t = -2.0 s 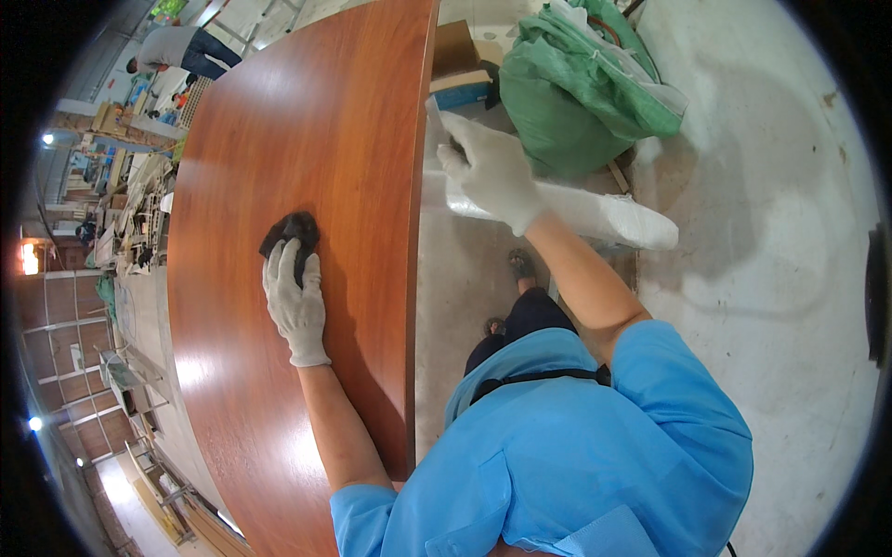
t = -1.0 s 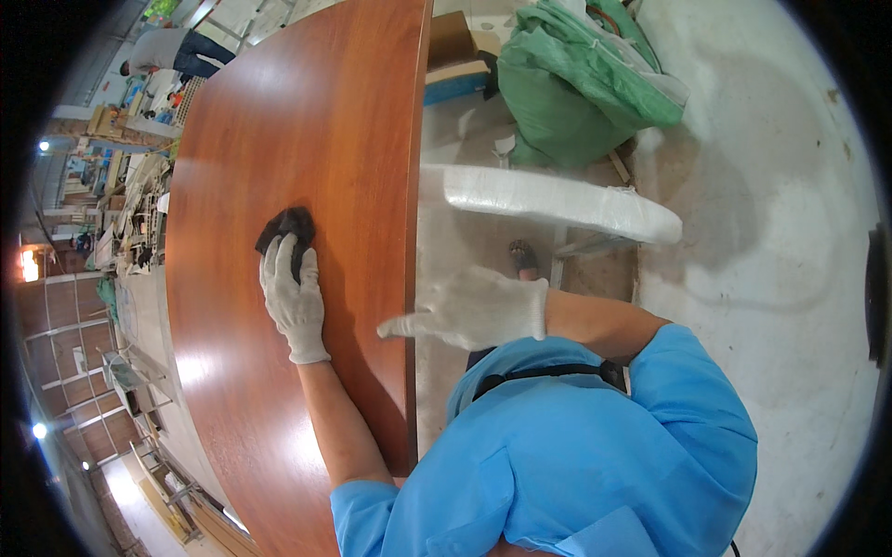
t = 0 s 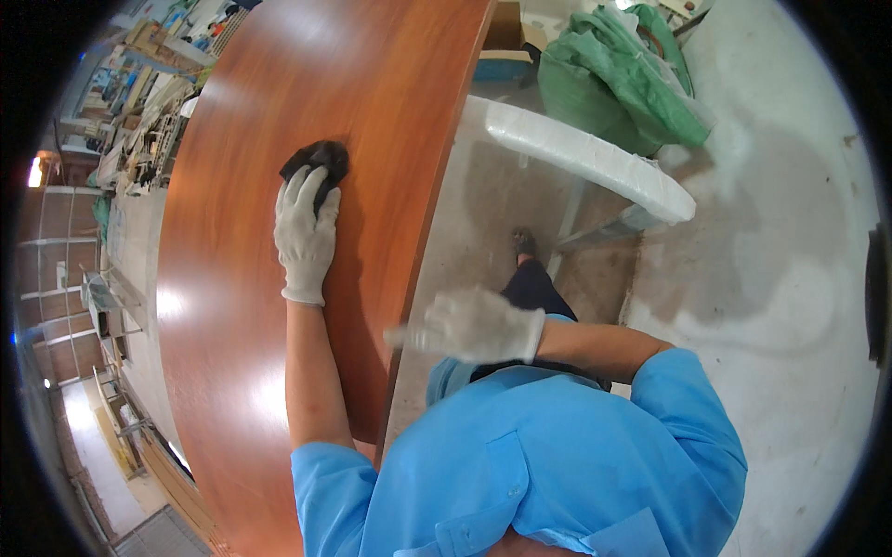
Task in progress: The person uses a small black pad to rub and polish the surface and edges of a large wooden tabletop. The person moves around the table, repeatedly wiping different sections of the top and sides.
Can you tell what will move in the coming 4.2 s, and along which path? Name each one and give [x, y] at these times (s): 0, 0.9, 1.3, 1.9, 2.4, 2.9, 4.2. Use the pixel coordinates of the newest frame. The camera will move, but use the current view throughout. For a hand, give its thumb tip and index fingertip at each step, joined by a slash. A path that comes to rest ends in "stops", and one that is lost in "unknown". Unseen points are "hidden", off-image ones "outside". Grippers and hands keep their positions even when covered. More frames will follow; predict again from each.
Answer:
black polishing pad: [318, 166] [263, 436] [257, 425] [350, 451] [390, 320] [429, 110] outside
thin metal scraper blade: [397, 337] [388, 330] [430, 233] [495, 365] [552, 291] [657, 188] [601, 56]
left hand: [333, 190]/[321, 169] [280, 445]/[264, 437] [273, 430]/[258, 422] [377, 470]/[362, 454] [401, 357]/[413, 341] [435, 141]/[440, 108] outside
right hand: [432, 299]/[391, 284] [420, 330]/[382, 316] [436, 272]/[410, 232] [498, 380]/[483, 360] [553, 312]/[558, 282] [656, 208]/[659, 178] [599, 59]/[591, 59]

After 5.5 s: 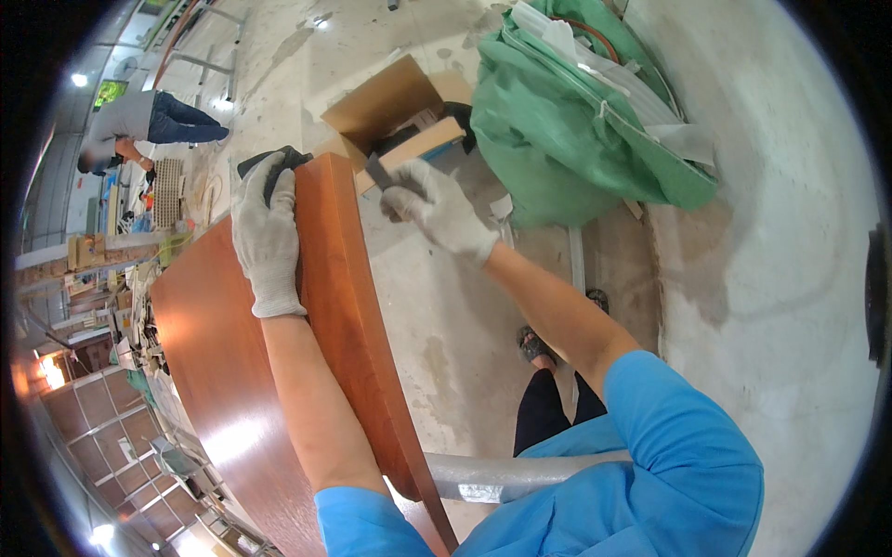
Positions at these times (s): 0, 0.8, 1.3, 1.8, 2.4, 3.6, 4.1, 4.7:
black polishing pad: [275, 166] [281, 163] [284, 155] stops
thin metal scraper blade: [382, 178] [410, 158] [391, 118] [347, 101] [339, 109] [329, 121] [327, 130] hidden
left hand: [286, 174]/[279, 156] [297, 165]/[287, 152] [303, 155]/[298, 145] [301, 152]/[292, 142] stops
right hand: [387, 198]/[386, 192] [415, 175]/[411, 164] [406, 112]/[396, 98] [383, 110]/[390, 102] [367, 115]/[375, 103] [351, 128]/[355, 107] [347, 137]/[352, 118] [348, 165]/[355, 145]

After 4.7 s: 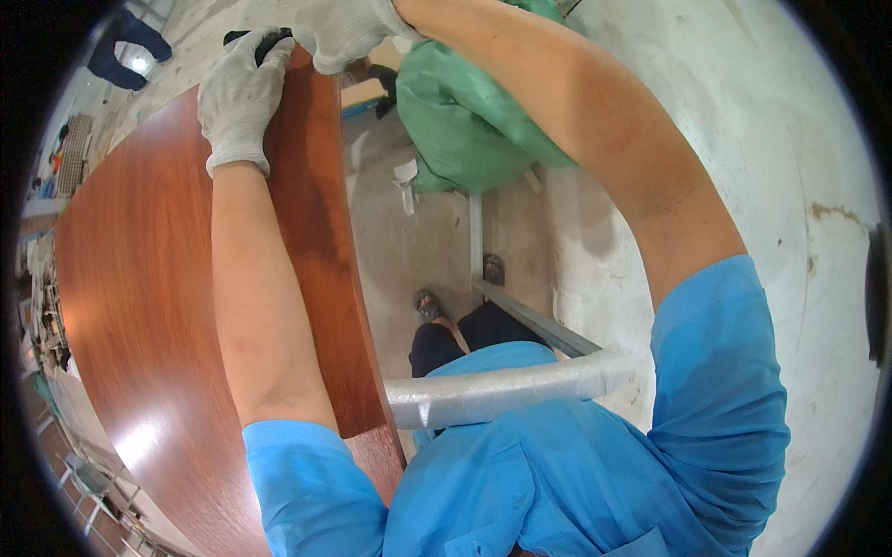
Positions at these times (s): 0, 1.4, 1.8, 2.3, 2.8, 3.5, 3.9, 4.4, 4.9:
black polishing pad: [261, 42] [263, 30] [264, 25] [257, 36] [254, 66] [236, 97] [240, 89] stops
thin metal scraper blade: hidden hidden hidden hidden hidden hidden hidden [461, 307] [399, 320]
left hand: [283, 39]/[270, 33] [282, 30]/[268, 22] [282, 25]/[268, 14] [280, 39]/[266, 22] [277, 81]/[260, 58] [261, 113]/[244, 86] [266, 104]/[248, 78] stops
right hand: [321, 63]/[329, 50] [342, 184]/[352, 168] [357, 243]/[364, 223] [375, 329]/[389, 311] [383, 363]/[399, 348] [398, 417]/[399, 398] [397, 417]/[393, 392] [464, 341]/[440, 318] [404, 361]/[385, 347]

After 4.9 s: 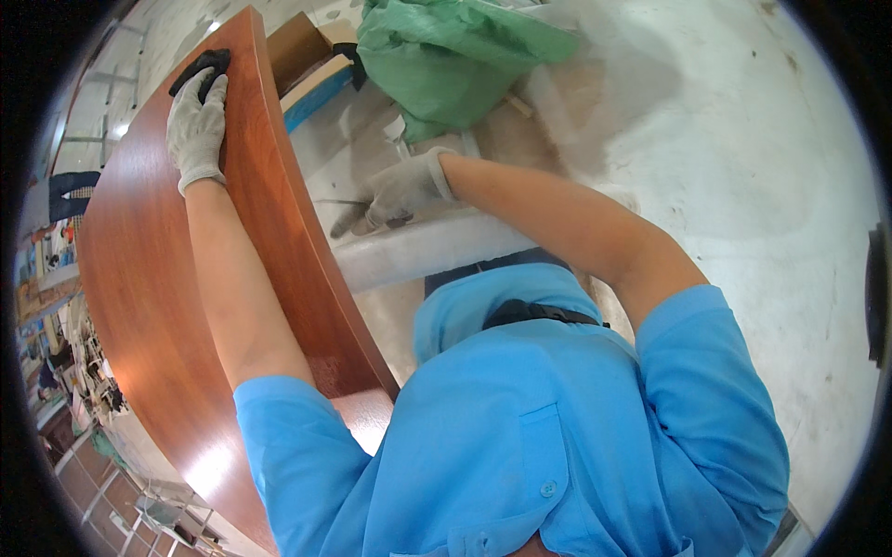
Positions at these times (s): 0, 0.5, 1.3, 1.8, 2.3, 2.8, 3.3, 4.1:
black polishing pad: [202, 71] [202, 77] [217, 83] [296, 292] [232, 61] [266, 205] [372, 445] outside
thin metal scraper blade: [348, 203] [335, 207] [549, 78] [573, 101] [573, 102] [579, 95] [492, 131] [350, 214]
left hand: [220, 75]/[207, 68] [220, 81]/[208, 75] [239, 103]/[233, 86] [327, 311]/[309, 276] [250, 75]/[246, 54] [290, 233]/[287, 204] [396, 435]/[371, 443] [503, 544]/[501, 549]
right hand: [356, 239]/[346, 237] [360, 218]/[355, 218] [538, 86]/[541, 85] [564, 104]/[565, 107] [567, 106]/[570, 111] [566, 96]/[569, 99] [492, 149]/[491, 145] [350, 226]/[332, 207]

